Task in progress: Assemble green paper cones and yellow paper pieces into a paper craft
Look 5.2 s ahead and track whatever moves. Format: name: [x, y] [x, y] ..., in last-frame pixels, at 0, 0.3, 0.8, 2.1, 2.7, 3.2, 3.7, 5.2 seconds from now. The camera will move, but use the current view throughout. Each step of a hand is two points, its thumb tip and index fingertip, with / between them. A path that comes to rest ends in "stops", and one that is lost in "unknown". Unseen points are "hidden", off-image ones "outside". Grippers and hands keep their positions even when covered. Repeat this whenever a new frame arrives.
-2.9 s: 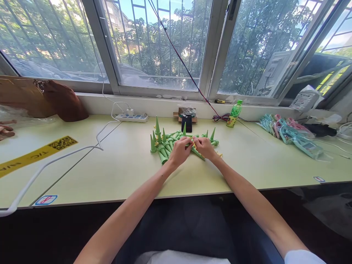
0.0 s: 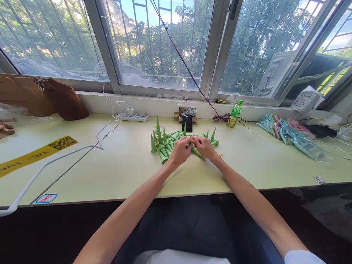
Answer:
left hand: [192, 144]/[194, 146] [192, 144]/[194, 146] [192, 144]/[194, 146] [190, 143]/[197, 140] [190, 141]/[195, 139] stops

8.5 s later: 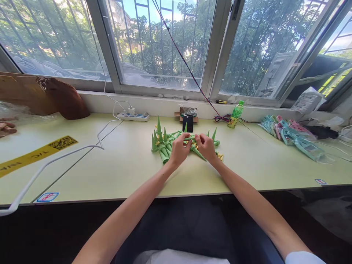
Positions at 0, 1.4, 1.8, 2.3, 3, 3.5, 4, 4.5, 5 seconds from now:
green paper cone: [189, 139] [189, 139] [190, 139] [195, 137] [172, 120] [164, 121] [165, 124] [165, 128] [165, 128]
left hand: [191, 141]/[192, 137] [189, 137]/[189, 137] [191, 140]/[191, 140] [190, 139]/[190, 134] [197, 151]/[195, 159] [196, 154]/[195, 159] [195, 155]/[196, 159] stops
right hand: [195, 134]/[201, 143] [188, 143]/[190, 140] [190, 143]/[189, 141] [194, 137]/[195, 138] [168, 118]/[173, 123] [162, 122]/[166, 125] [163, 123]/[165, 127] [163, 127]/[167, 131] [171, 123]/[175, 128]

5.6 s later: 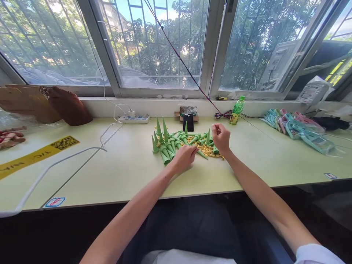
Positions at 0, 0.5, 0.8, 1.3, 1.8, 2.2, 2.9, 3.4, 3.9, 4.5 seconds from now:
green paper cone: [208, 137] [208, 136] [208, 136] [201, 137] [197, 138] [192, 141] [184, 139] stops
left hand: [198, 149]/[195, 157] [196, 150]/[201, 151] [197, 150]/[200, 151] [197, 146]/[196, 138] [198, 140]/[195, 140] [194, 135]/[191, 138] stops
right hand: [213, 125]/[212, 129] [206, 130]/[207, 134] [207, 128]/[208, 134] [199, 131]/[203, 137] [197, 133]/[197, 132] [194, 137]/[193, 138] [199, 142]/[197, 140] [200, 144]/[196, 141] [199, 143]/[195, 143] [198, 142]/[196, 144]

